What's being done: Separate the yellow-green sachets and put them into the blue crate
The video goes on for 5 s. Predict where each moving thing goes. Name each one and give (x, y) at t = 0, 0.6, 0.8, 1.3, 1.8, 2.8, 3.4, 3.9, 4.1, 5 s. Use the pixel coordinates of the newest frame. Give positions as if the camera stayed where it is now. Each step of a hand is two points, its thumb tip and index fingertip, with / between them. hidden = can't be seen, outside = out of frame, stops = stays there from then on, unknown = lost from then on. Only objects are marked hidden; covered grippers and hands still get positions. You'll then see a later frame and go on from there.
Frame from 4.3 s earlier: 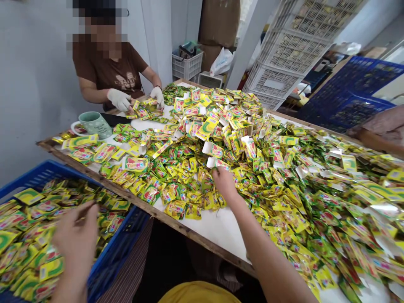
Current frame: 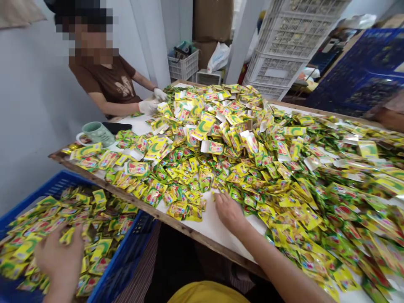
small yellow-green carton: (156, 148) (161, 148) (170, 176) (168, 209) (207, 214) (245, 246) (248, 248) (253, 249) (250, 250) (249, 247)
yellow sachet: hidden hidden hidden hidden (209, 193) (248, 231) (246, 234) hidden hidden hidden
left hand: (88, 217)/(82, 214) (160, 152)/(159, 145) (167, 171)/(160, 163) (168, 209)/(162, 193) (205, 216)/(202, 202) (250, 241)/(248, 233) (252, 239)/(256, 237) (251, 238)/(254, 237) (254, 241)/(250, 239) (252, 242)/(255, 238)
right hand: (221, 203)/(212, 198) (211, 184)/(208, 181) (213, 193)/(210, 193) (206, 194)/(204, 184) (219, 202)/(215, 194) (254, 230)/(251, 229) (252, 238)/(254, 244) (265, 245)/(257, 236) (256, 244)/(250, 235) (258, 240)/(255, 237)

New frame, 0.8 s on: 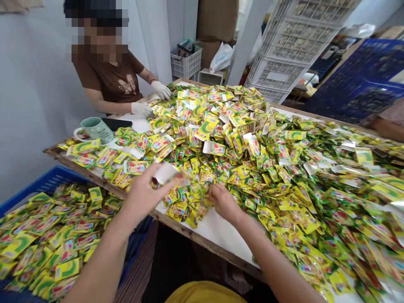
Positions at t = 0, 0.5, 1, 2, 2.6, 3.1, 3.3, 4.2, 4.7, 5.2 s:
small yellow-green carton: (170, 176) (168, 211) (208, 215) (245, 248) (248, 250) (253, 252) (250, 253) (249, 250) (242, 238) hidden
yellow sachet: hidden hidden (208, 194) (249, 233) (246, 236) hidden hidden hidden hidden hidden
left hand: (168, 172)/(161, 163) (169, 211)/(162, 194) (206, 218)/(203, 203) (250, 244)/(248, 235) (252, 242)/(256, 240) (252, 241)/(253, 239) (254, 244)/(250, 242) (252, 245)/(255, 241) (238, 243)/(246, 233) (86, 211)/(79, 208)
right hand: (213, 194)/(210, 194) (206, 194)/(203, 184) (218, 203)/(215, 195) (254, 233)/(251, 232) (252, 240)/(254, 247) (265, 248)/(257, 238) (257, 247)/(250, 237) (258, 243)/(256, 240) (245, 222)/(239, 217) (210, 196)/(214, 196)

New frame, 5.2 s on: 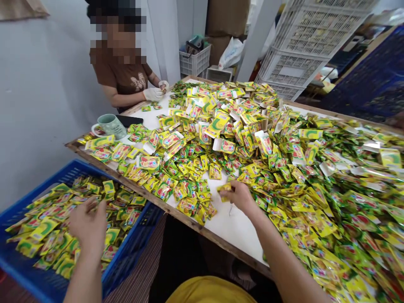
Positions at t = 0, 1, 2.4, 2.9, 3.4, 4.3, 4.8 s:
small yellow-green carton: hidden (231, 210) (245, 233) (246, 239) (249, 240) (251, 239) (241, 228)
yellow sachet: (225, 192) (259, 209) (260, 224) (244, 229) hidden hidden hidden
left hand: (104, 201)/(98, 198) (219, 201)/(231, 201) (246, 232)/(241, 212) (254, 241)/(251, 229) (248, 230)/(251, 225) (251, 226)/(253, 224) (234, 221)/(240, 213)
right hand: (219, 193)/(223, 193) (256, 207)/(257, 203) (260, 224)/(255, 218) (252, 230)/(246, 230) (268, 239)/(259, 234) (256, 228)/(253, 225) (256, 192)/(253, 193)

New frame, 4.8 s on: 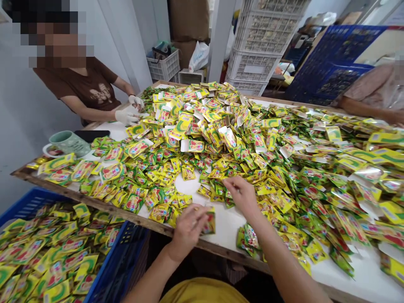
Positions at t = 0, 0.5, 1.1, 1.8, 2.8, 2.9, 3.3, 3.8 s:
small yellow-green carton: (193, 146) (193, 146) (192, 141) (221, 232) (221, 231) (220, 229) (219, 229) (221, 234)
yellow sachet: hidden (206, 172) (220, 172) (225, 211) hidden hidden hidden hidden
left hand: (201, 217)/(205, 209) (147, 179)/(148, 175) (195, 149)/(193, 147) (218, 227)/(220, 210) (216, 218)/(216, 212) (214, 214)/(214, 208) (216, 215)/(216, 212) (217, 223)/(223, 219)
right hand: (223, 185)/(221, 186) (207, 179)/(210, 171) (215, 177)/(217, 171) (228, 217)/(224, 218) (224, 216)/(220, 212) (223, 212)/(219, 210) (220, 214)/(220, 212) (223, 222)/(223, 223)

